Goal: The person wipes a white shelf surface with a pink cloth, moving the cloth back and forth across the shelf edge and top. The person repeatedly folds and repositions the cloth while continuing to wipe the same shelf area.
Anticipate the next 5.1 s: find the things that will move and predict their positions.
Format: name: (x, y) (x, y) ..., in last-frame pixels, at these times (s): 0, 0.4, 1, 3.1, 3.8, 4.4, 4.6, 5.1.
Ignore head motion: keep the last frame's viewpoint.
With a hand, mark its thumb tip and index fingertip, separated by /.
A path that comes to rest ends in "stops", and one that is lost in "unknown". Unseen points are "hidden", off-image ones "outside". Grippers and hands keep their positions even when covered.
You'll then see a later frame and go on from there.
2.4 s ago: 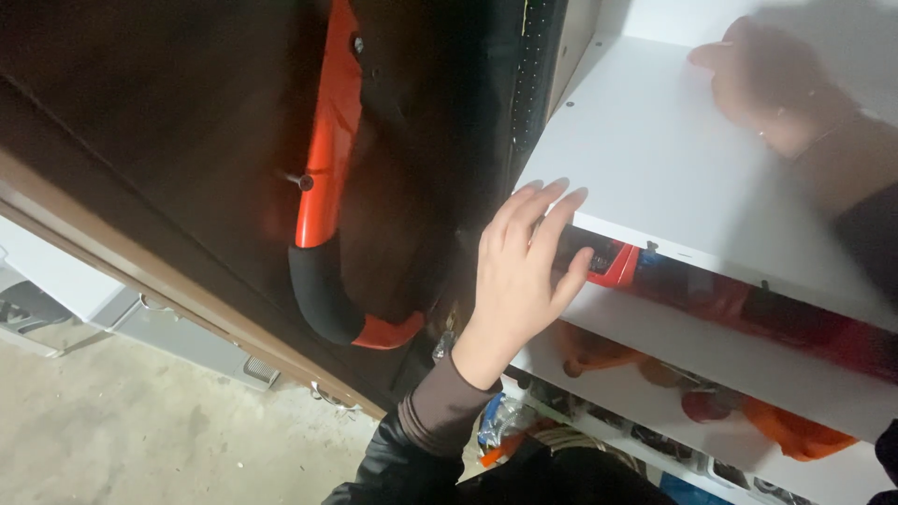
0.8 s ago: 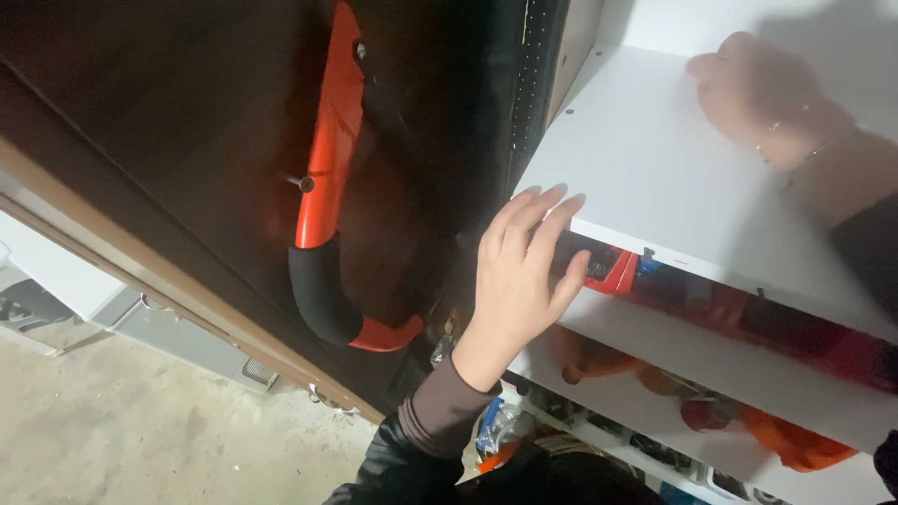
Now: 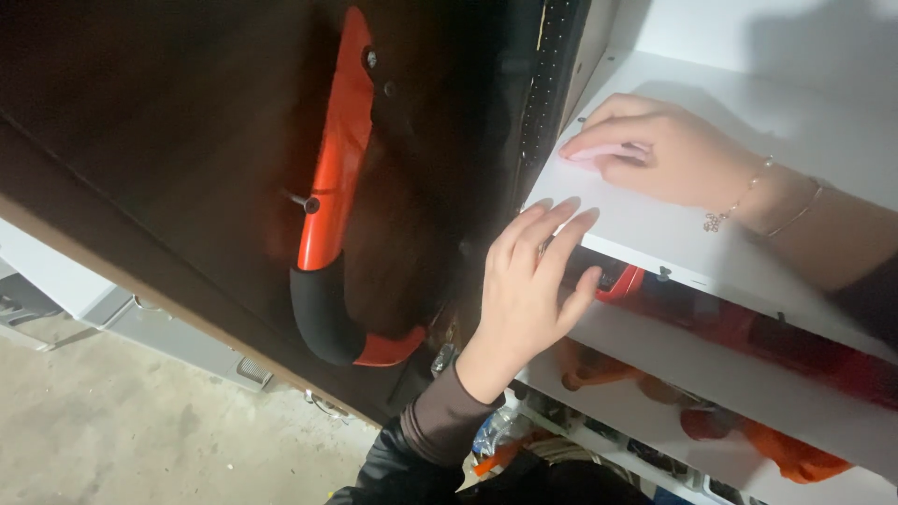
pink cloth: (603, 154) (601, 156) (580, 147) hidden (557, 183) (642, 207) (647, 230) (662, 119)
left hand: (593, 263)/(590, 217) (589, 263)/(587, 219) (586, 263)/(583, 219) (613, 265)/(587, 213) (594, 298)/(555, 226) (543, 301)/(498, 237) (557, 302)/(515, 235) (588, 260)/(573, 210)
right hand: (611, 155)/(570, 161) (611, 153)/(571, 161) (605, 150)/(572, 142) outside (562, 204)/(531, 199) (568, 200)/(541, 206) (573, 210)/(534, 222) (647, 106)/(621, 107)

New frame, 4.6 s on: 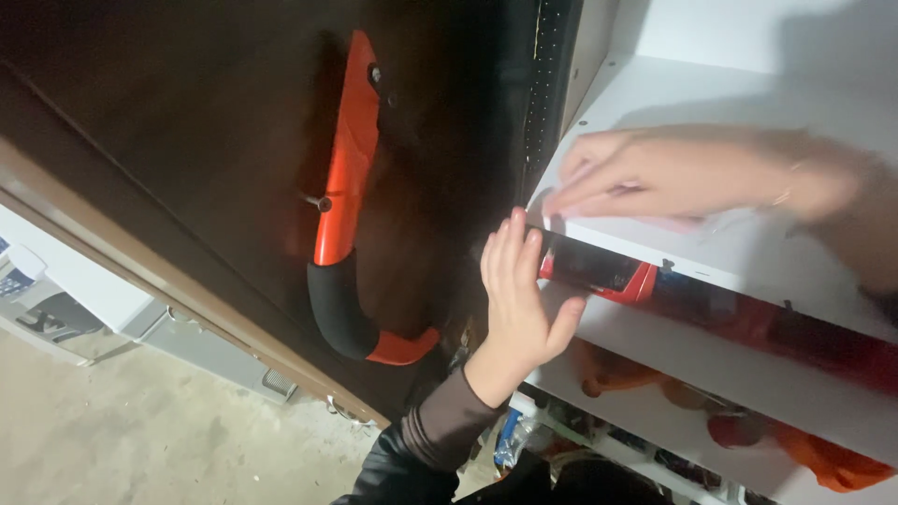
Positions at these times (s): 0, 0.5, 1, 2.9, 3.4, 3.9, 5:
pink cloth: (666, 220) (678, 112) (650, 125) hidden hidden hidden (685, 120)
left hand: (578, 295)/(533, 230) (607, 253)/(590, 203) (606, 247)/(586, 201) (597, 249)/(594, 217) (606, 249)/(599, 217) (611, 259)/(605, 220) (616, 251)/(609, 211)
right hand: (590, 204)/(553, 218) (662, 100)/(635, 103) (622, 111)/(595, 119) unknown

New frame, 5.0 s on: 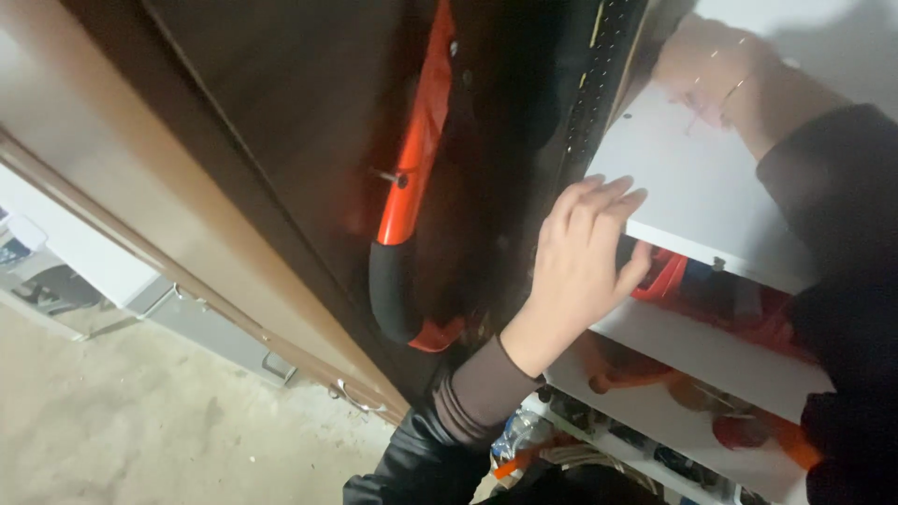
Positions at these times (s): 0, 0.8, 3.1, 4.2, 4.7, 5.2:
pink cloth: (706, 114) (650, 121) (645, 193) (646, 189) stops
left hand: (642, 235)/(639, 193) (632, 244)/(633, 205) outside/(859, 462) unknown
right hand: (690, 90)/(696, 89) (668, 133)/(631, 123) (653, 177)/(598, 189) (659, 169)/(610, 178) stops

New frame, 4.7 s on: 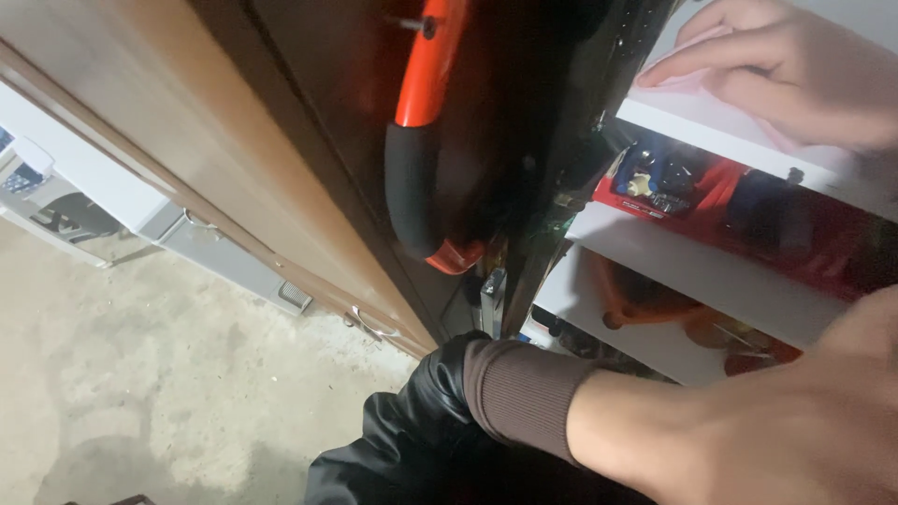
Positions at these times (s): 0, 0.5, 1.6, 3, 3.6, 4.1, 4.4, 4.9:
pink cloth: (697, 84) (696, 84) (880, 175) hidden outside outside outside outside
right hand: (711, 69)/(652, 83) (714, 72)/(645, 81) (873, 214)/(797, 212) outside outside outside outside outside

